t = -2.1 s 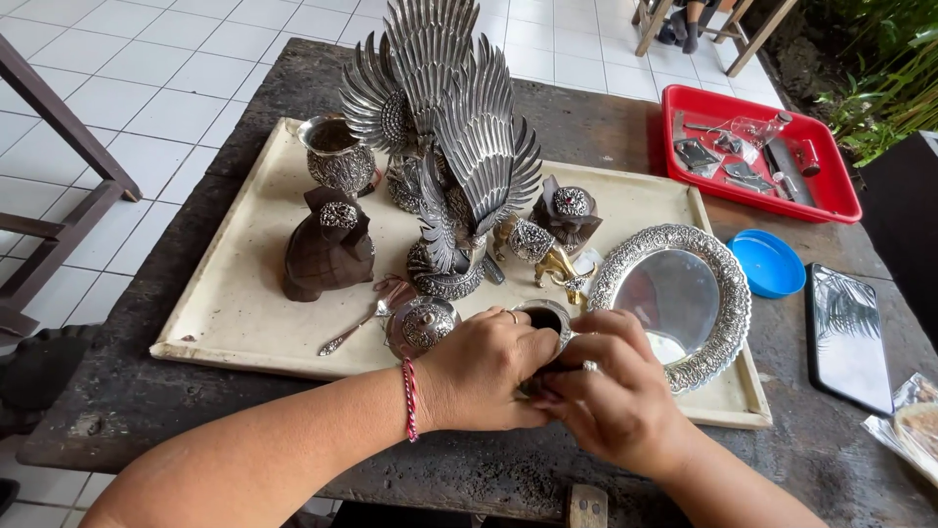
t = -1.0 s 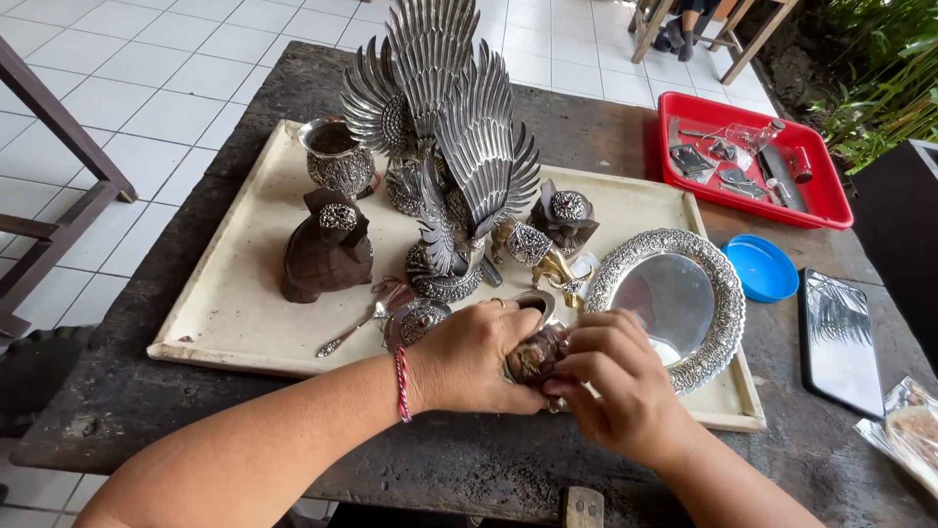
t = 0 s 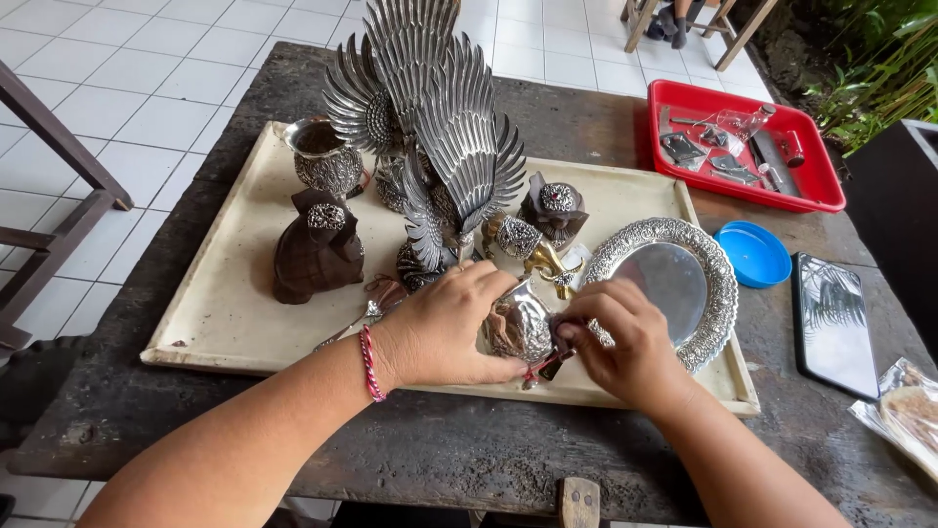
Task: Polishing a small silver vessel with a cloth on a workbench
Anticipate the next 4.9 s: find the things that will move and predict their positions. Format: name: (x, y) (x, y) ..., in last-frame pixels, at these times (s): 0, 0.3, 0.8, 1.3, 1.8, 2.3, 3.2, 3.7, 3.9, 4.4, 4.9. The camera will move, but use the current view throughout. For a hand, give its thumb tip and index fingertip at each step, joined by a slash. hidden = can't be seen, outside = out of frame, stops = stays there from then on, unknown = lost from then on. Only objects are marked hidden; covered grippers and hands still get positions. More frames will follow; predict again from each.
small ornate silver pot: (519, 321) (509, 320) (526, 334) (521, 337) (527, 340) stops
small dark purple polishing cloth: (558, 343) (543, 341) (556, 322) (532, 362) (553, 334) (544, 356) (540, 365) (555, 326) (533, 365) (557, 327) (533, 366)
left hand: (527, 371)/(514, 299) (503, 367)/(523, 268) (547, 383)/(548, 278) (547, 384)/(553, 298) (520, 377)/(560, 294) (517, 373)/(557, 291) (550, 386)/(560, 293) (532, 391)/(554, 299) (552, 382)/(552, 294) (527, 383)/(554, 299) (552, 375)/(553, 295)
right hand: (557, 325)/(567, 317) (542, 331)/(547, 322) (551, 331)/(564, 318) (533, 367)/(529, 357) (545, 342)/(564, 321) (534, 361)/(558, 341) (528, 379)/(547, 357) (549, 345)/(577, 321) (527, 368)/(553, 354) (551, 340)/(579, 318) (522, 365)/(554, 357)

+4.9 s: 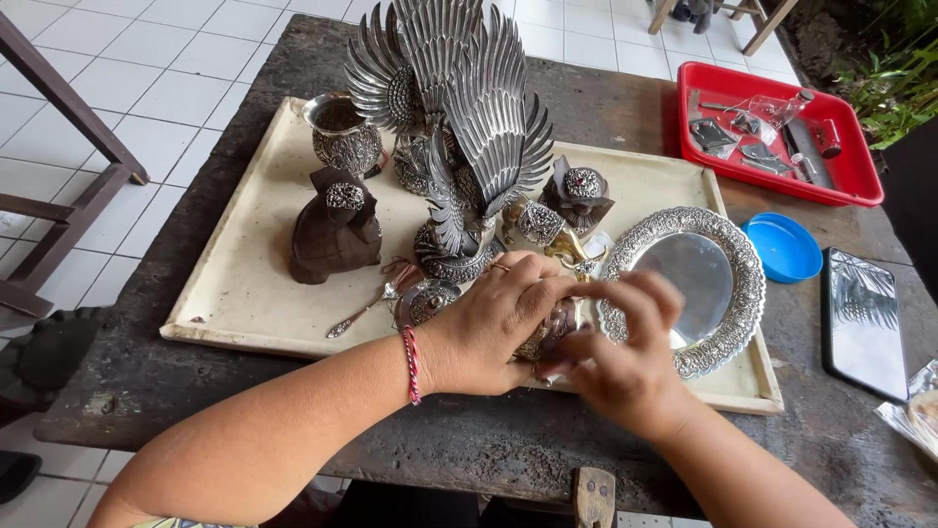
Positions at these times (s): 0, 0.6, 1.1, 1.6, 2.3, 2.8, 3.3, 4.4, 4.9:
small dark purple polishing cloth: (554, 356) (556, 331) (565, 322) (540, 343) (560, 319) (561, 326) (568, 321) (560, 332) (542, 357)
left hand: (573, 367)/(577, 284) (560, 364)/(571, 284) (558, 367)/(573, 283) (535, 349)/(576, 286) (539, 361)/(573, 286) (572, 382)/(577, 284) (569, 374)/(578, 284) (569, 386)/(577, 292) (565, 377)/(576, 285)
right hand: (543, 355)/(576, 348) (568, 349)/(564, 337) (559, 342)/(573, 328) (544, 382)/(530, 367) (568, 355)/(555, 343) (570, 356)/(557, 348) (577, 350)/(564, 346) (570, 365)/(550, 353) (554, 374)/(539, 357)

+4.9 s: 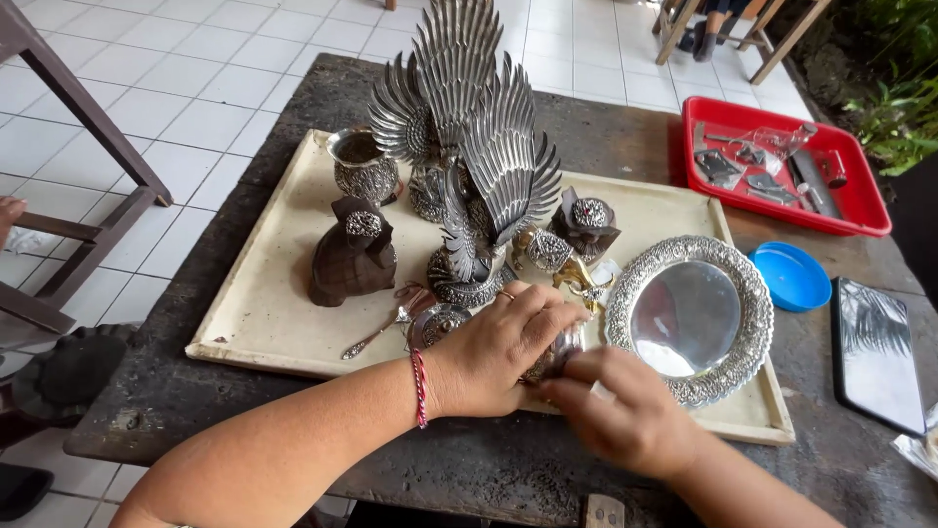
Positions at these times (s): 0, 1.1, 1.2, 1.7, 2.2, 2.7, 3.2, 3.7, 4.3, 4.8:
small dark purple polishing cloth: (548, 383) (546, 382) (571, 354) (568, 361) (538, 393) (580, 342) (552, 376) (562, 365) (542, 383) (562, 363)
left hand: (572, 403)/(581, 312) (575, 405)/(581, 312) (554, 385)/(579, 308) (557, 386)/(580, 311) (564, 399)/(581, 312) (546, 390)/(582, 304) (552, 393)/(588, 306) (549, 386)/(581, 302) (543, 389)/(582, 306) (553, 384)/(578, 292)
right hand: (561, 400)/(546, 382) (566, 391)/(554, 377) (591, 355)/(581, 352) (588, 370)/(576, 364) (553, 401)/(546, 385) (584, 340)/(588, 336) (554, 379)/(557, 382) (566, 363)/(569, 363) (542, 389)/(545, 392) (567, 373)/(568, 367)

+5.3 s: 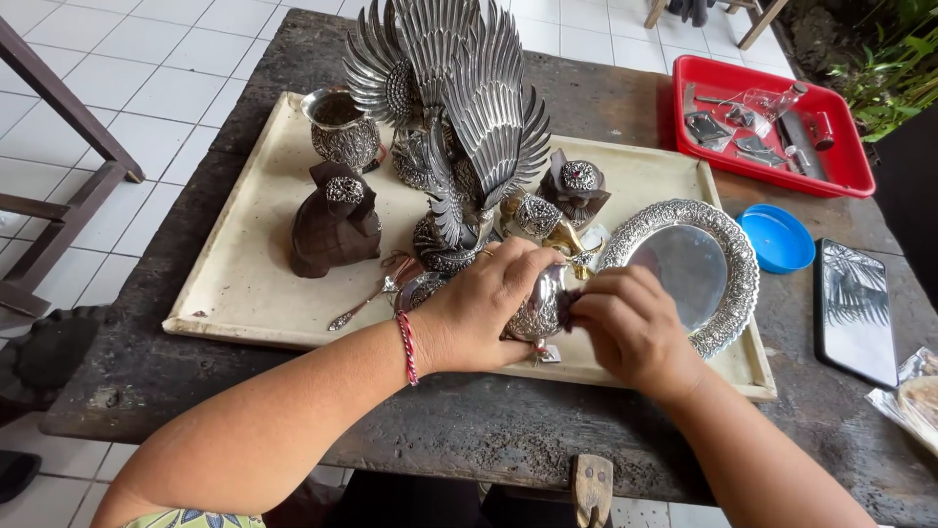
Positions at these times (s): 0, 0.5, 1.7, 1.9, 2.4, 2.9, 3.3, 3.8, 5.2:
small dark purple polishing cloth: (566, 308) (534, 344) (571, 300) (566, 299) (549, 321) (552, 322) (553, 314) (576, 293) (552, 321)
left hand: (539, 347)/(560, 253) (536, 355)/(576, 268) (561, 351)/(561, 262) (567, 370)/(553, 275) (549, 294)/(537, 285) (550, 296)/(539, 292) (542, 295)/(527, 291) stops
right hand: (568, 313)/(571, 308) (534, 350)/(540, 348) (575, 308)/(577, 297) (572, 301)/(569, 297) (564, 327)/(552, 321) (568, 322)/(554, 327) (565, 319)/(557, 325) (586, 292)/(583, 294) (567, 336)/(553, 324)

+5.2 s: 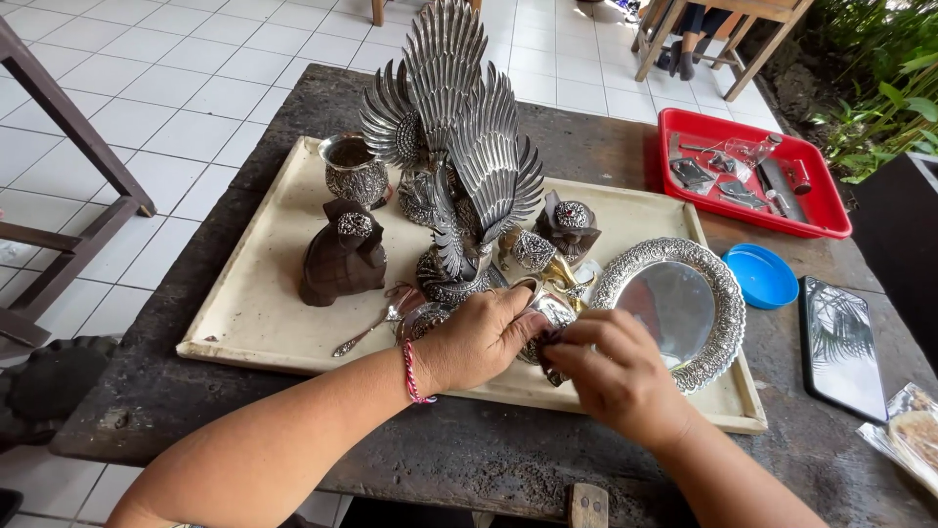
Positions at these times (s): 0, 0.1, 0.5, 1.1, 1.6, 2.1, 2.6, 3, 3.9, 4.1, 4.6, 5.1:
small dark purple polishing cloth: (548, 348) (570, 321) (573, 319) (537, 357) (566, 329) (572, 325) (538, 358) (539, 355) (575, 320) (548, 352) (576, 321) (542, 360)
right hand: (562, 361)/(549, 350) (580, 328)/(579, 319) (580, 321)/(572, 321) (545, 357)/(539, 368) (576, 337)/(571, 330) (584, 335)/(579, 325) (539, 359)/(536, 367) (553, 354)/(546, 360) (579, 333)/(581, 323) (554, 365)/(546, 354) (586, 331)/(582, 322) (546, 358)/(538, 364)

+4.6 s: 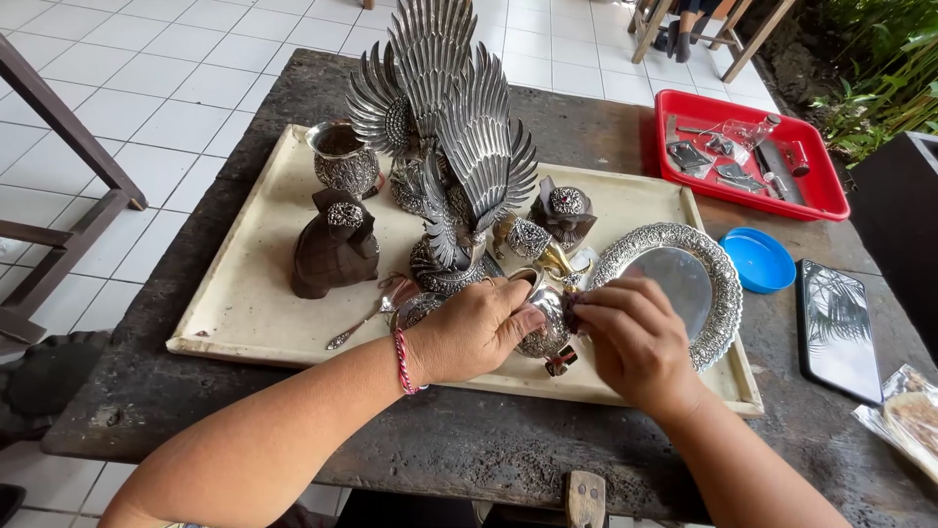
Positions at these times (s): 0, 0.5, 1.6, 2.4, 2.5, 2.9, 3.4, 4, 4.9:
small dark purple polishing cloth: (570, 309) (535, 350) (543, 345) (556, 328) (571, 305) (571, 306) (558, 326) (571, 311) (549, 328)
left hand: (541, 315)/(512, 320) (540, 310)/(521, 319) (541, 308)/(521, 318) (546, 314)/(524, 321) (546, 316)/(523, 322) (537, 306)/(518, 315) (535, 303)/(518, 317) (542, 310)/(520, 320) (547, 371)/(509, 301)
right hand: (580, 320)/(576, 311) (539, 348)/(531, 354) (543, 345)/(540, 349) (560, 329)/(549, 333) (582, 300)/(575, 302) (580, 301)/(575, 305) (566, 332)/(558, 336) (576, 316)/(569, 315) (553, 333)/(546, 336)

